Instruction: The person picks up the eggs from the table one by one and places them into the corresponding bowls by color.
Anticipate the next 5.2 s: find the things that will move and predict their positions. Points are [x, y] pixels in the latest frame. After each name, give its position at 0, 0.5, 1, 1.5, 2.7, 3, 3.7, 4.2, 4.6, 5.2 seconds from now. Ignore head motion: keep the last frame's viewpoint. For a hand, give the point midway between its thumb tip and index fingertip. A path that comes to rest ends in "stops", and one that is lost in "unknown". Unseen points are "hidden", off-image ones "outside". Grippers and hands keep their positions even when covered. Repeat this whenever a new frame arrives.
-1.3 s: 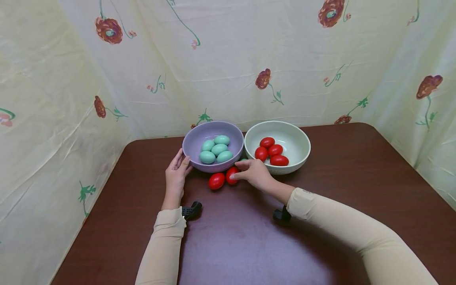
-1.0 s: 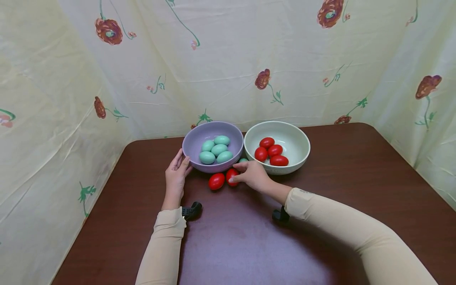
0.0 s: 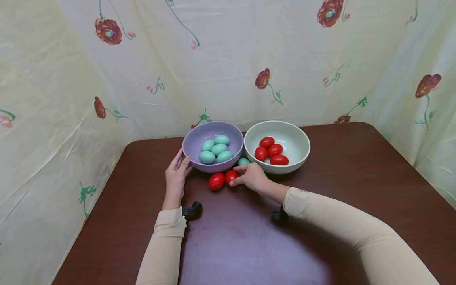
red egg: [232, 177] [234, 172] [241, 161] [252, 148] [267, 153] [267, 155] [269, 158] stops
right hand: [229, 176] [233, 170] [242, 157] [253, 145] [267, 149] [267, 152] [268, 158] [265, 151] [243, 168] [220, 180]

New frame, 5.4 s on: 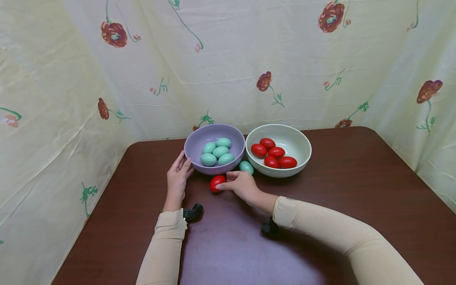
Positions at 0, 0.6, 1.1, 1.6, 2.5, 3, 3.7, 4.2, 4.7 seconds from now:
red egg: [218, 184] [218, 183] [217, 184] [222, 184] [218, 184] [221, 183] [246, 163] [263, 151] [263, 151]
right hand: [219, 181] [217, 181] [217, 183] [220, 183] [218, 182] [221, 184] [249, 162] [266, 150] [264, 150]

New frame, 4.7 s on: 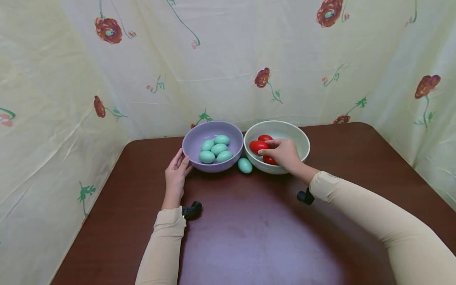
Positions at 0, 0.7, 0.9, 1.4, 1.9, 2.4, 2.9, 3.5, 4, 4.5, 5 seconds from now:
right hand: [262, 147] [258, 152] [258, 152] [254, 148] [248, 173] [250, 174] [245, 171] [242, 170] [241, 171] [239, 171] [239, 168]

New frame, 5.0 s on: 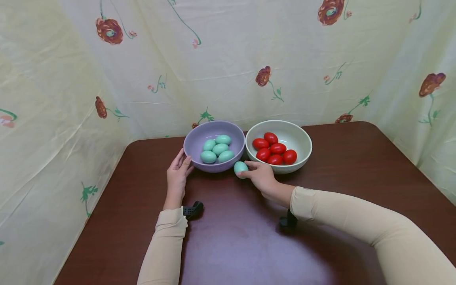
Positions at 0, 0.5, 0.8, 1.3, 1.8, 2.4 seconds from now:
mint green egg: [241, 169] [235, 154] [227, 150] [210, 157] stops
right hand: [240, 167] [233, 151] [224, 147] [207, 155] stops

